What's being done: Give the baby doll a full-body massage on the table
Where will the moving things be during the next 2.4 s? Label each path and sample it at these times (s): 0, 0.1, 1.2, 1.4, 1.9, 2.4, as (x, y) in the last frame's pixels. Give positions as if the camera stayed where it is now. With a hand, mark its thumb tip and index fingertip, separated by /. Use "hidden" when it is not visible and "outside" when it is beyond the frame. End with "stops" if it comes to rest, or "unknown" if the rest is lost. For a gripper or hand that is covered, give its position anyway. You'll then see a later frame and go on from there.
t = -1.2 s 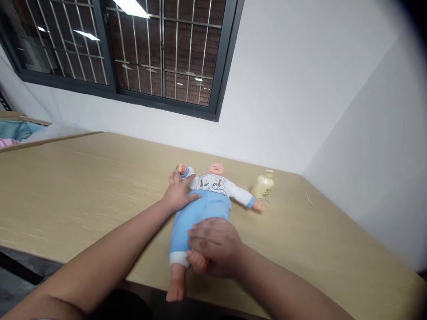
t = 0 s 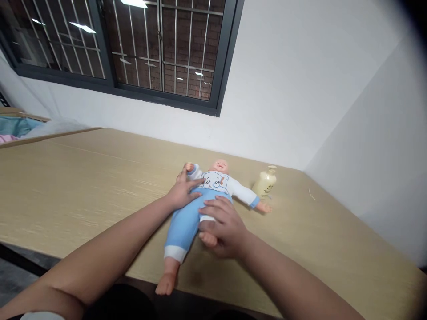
left hand: (201, 194)/(202, 179) (200, 194)/(188, 171) (203, 195)/(201, 175) (200, 193)/(186, 170) (201, 193)/(202, 176) (204, 193)/(210, 184)
right hand: (202, 236)/(200, 230) (195, 265)/(191, 256) (208, 233)/(206, 229) (195, 273)/(193, 263) (196, 256)/(197, 249) (210, 216)/(206, 215)

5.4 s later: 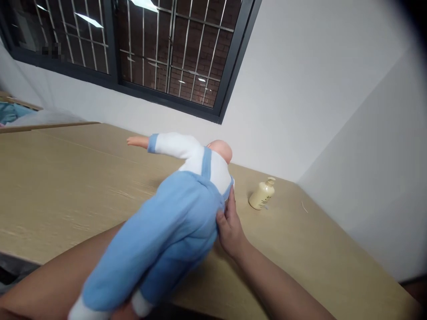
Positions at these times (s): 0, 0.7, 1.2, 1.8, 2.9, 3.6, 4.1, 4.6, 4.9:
baby doll in blue overalls: (193, 200) (206, 212) (206, 215) (206, 219) (208, 216) (207, 222) stops
right hand: (218, 210)/(233, 187) (223, 207)/(226, 191) (219, 209)/(225, 193) (216, 204)/(214, 209) (218, 200)/(215, 198) (217, 198)/(217, 201) (216, 198)/(216, 201) (218, 199)/(215, 192) (217, 198)/(217, 200)

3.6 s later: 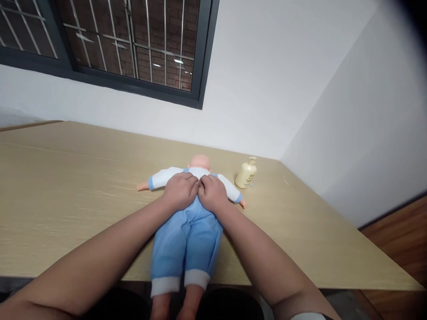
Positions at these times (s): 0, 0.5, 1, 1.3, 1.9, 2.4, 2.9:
left hand: (198, 183)/(195, 188) (197, 183)/(195, 188) (197, 184)/(198, 180) (198, 185)/(197, 186) (199, 185)/(199, 182) (199, 184)/(200, 176) (189, 177)/(187, 175)
right hand: (201, 184)/(201, 187) (200, 184)/(201, 188) (202, 185)/(199, 179) (201, 184)/(202, 186) (202, 184)/(200, 181) (201, 184)/(201, 177) (208, 180)/(210, 173)

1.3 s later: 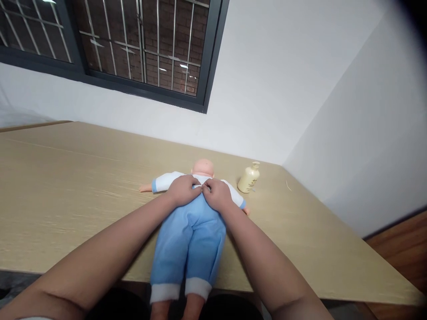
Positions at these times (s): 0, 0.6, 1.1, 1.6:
left hand: (202, 187)/(201, 188) (202, 188)/(203, 184) (203, 187)/(203, 179) (194, 179)/(191, 177)
right hand: (205, 187)/(205, 189) (205, 186)/(204, 183) (204, 186)/(205, 179) (212, 182)/(214, 176)

